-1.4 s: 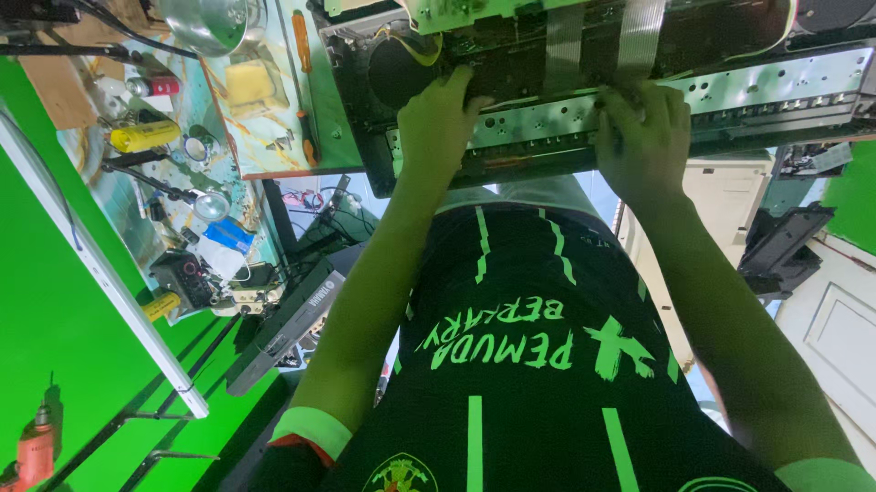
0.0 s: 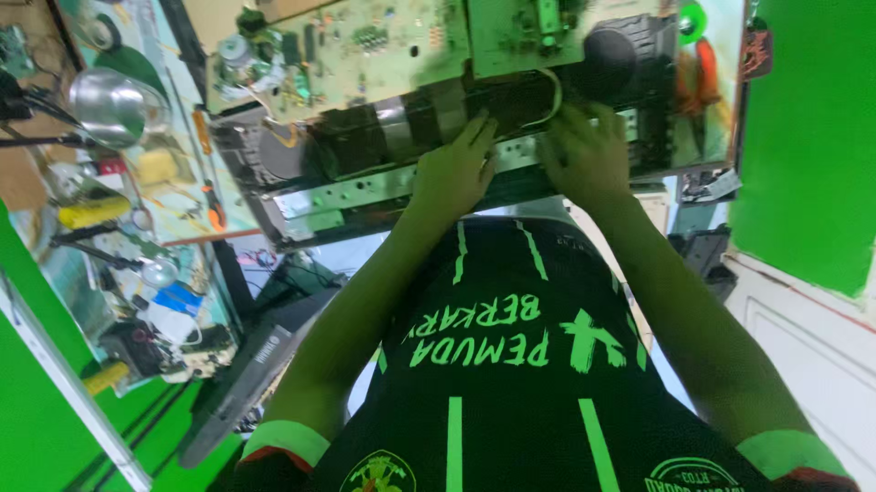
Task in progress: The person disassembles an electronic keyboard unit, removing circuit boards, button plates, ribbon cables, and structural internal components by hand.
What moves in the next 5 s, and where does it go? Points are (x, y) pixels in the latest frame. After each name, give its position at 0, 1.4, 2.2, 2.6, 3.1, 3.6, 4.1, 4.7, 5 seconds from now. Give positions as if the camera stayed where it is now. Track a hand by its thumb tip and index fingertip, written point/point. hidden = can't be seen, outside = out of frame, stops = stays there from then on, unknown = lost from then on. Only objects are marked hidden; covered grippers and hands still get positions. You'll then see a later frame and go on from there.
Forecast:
long brown circuit board: (435, 120) (440, 125) (445, 124) (445, 124) (447, 121) (459, 118) (461, 116) (466, 119) (468, 125)
left hand: (496, 161)/(491, 126) (532, 129)/(498, 86) (461, 152)/(433, 119) (455, 162)/(426, 125) (435, 166)/(420, 148) (379, 188)/(351, 152) (365, 183)/(344, 157) (347, 184)/(331, 151) (346, 179)/(333, 150)
right hand: (543, 140)/(551, 122) (530, 135)/(529, 96) (525, 153)/(528, 133) (489, 158)/(487, 119) (489, 153)/(485, 122) (384, 185)/(383, 148) (392, 180)/(389, 144) (375, 187)/(368, 159) (361, 189)/(356, 162)

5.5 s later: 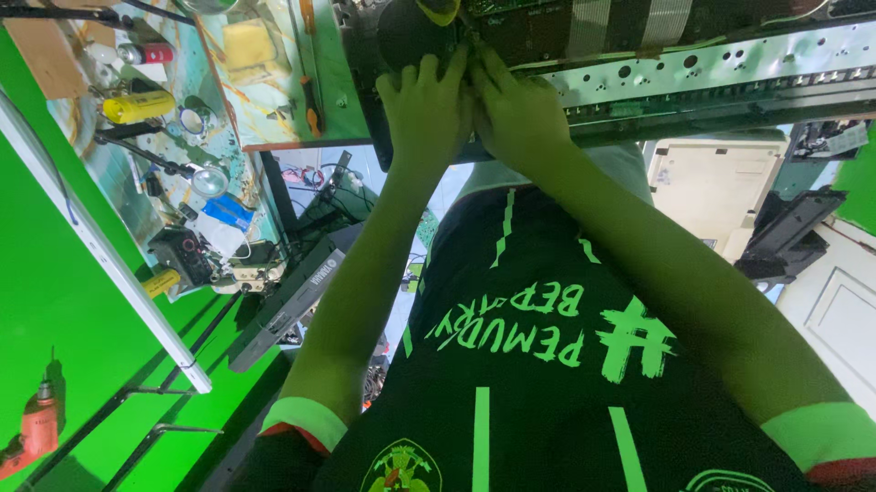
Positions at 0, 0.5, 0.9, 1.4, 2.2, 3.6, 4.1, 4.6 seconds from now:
left hand: (466, 83)/(460, 34) (470, 82)/(464, 30) (462, 73)/(462, 23) (469, 63)/(462, 36) (468, 80)/(466, 23) (468, 88)/(472, 48) stops
right hand: (474, 104)/(474, 58) (476, 101)/(474, 50) (473, 99)/(469, 47) (478, 95)/(477, 59) (494, 87)/(482, 60) (491, 87)/(489, 69) (490, 85)/(481, 57) (491, 95)/(487, 65)

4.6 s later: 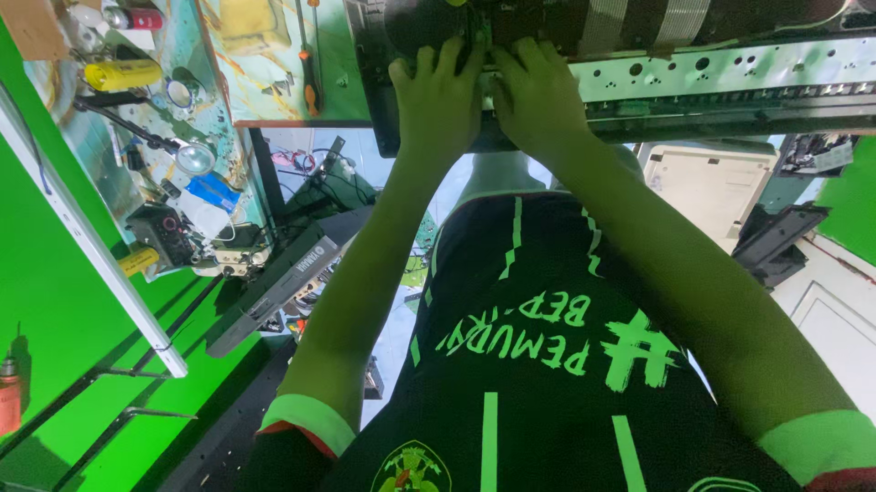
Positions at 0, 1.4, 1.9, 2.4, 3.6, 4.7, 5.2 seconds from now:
long brown circuit board: (668, 19) (673, 18) (673, 14) (673, 16) (674, 13) (654, 5) (654, 5)
left hand: (474, 82)/(479, 31) (478, 96)/(479, 31) (474, 81)/(474, 14) (478, 69)/(479, 9) (485, 70)/(484, 10) (509, 82)/(507, 88) (571, 118)/(567, 87)
right hand: (496, 86)/(494, 55) (487, 81)/(491, 37) (478, 73)/(491, 19) (483, 68)/(489, 16) (486, 87)/(489, 38) (603, 73)/(607, 63) (709, 74)/(708, 43)

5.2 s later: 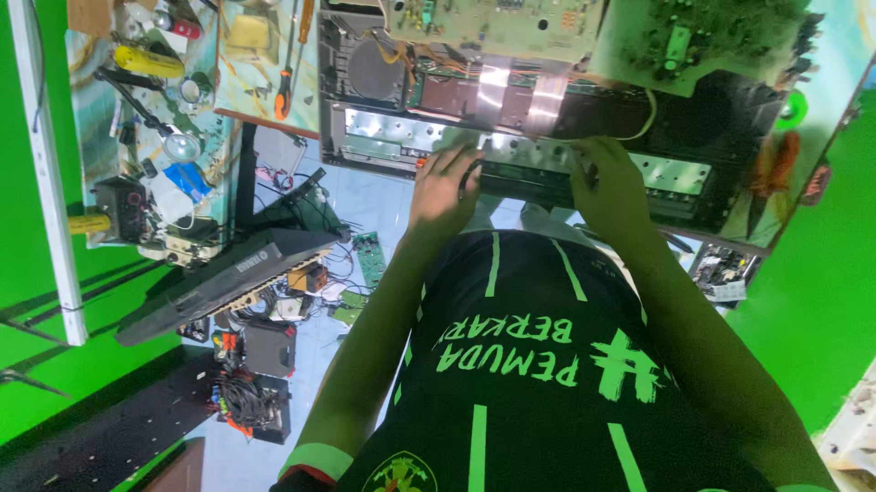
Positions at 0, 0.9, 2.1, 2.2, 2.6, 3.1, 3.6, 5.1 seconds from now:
left hand: (476, 173)/(478, 151) (441, 168)/(433, 126) (427, 133)/(427, 94) (427, 132)/(426, 94) (449, 123)/(440, 63) (453, 132)/(451, 79) (444, 134)/(447, 97) (427, 129)/(423, 107)
right hand: (574, 165)/(574, 143) (505, 158)/(501, 139) (463, 112)/(463, 94) (470, 115)/(464, 94) (466, 107)/(463, 86) (508, 109)/(489, 92) (479, 118)/(473, 93) (454, 139)/(465, 104)

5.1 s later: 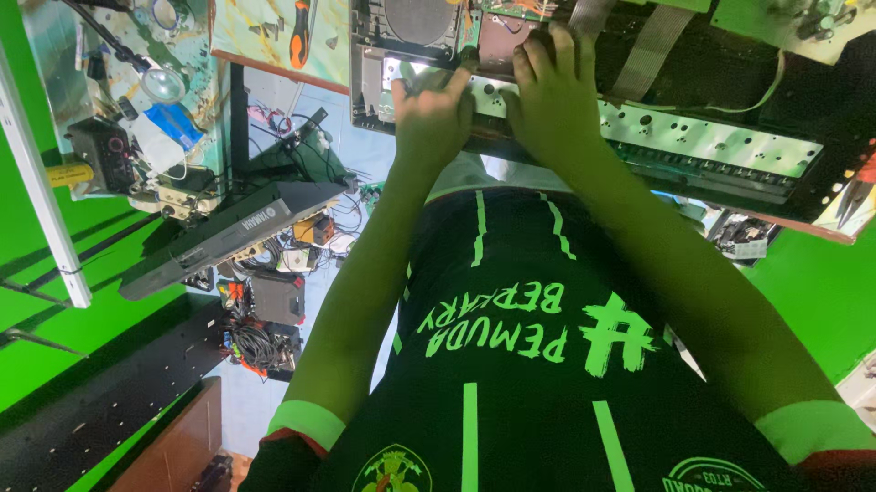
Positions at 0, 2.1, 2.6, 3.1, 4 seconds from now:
left hand: (477, 83)/(474, 54) (471, 67)/(482, 1) (461, 74)/(478, 5) (467, 76)/(478, 4) (481, 65)/outside
right hand: (504, 95)/(524, 51) (501, 46)/(489, 6) (513, 37)/(508, 23) unknown

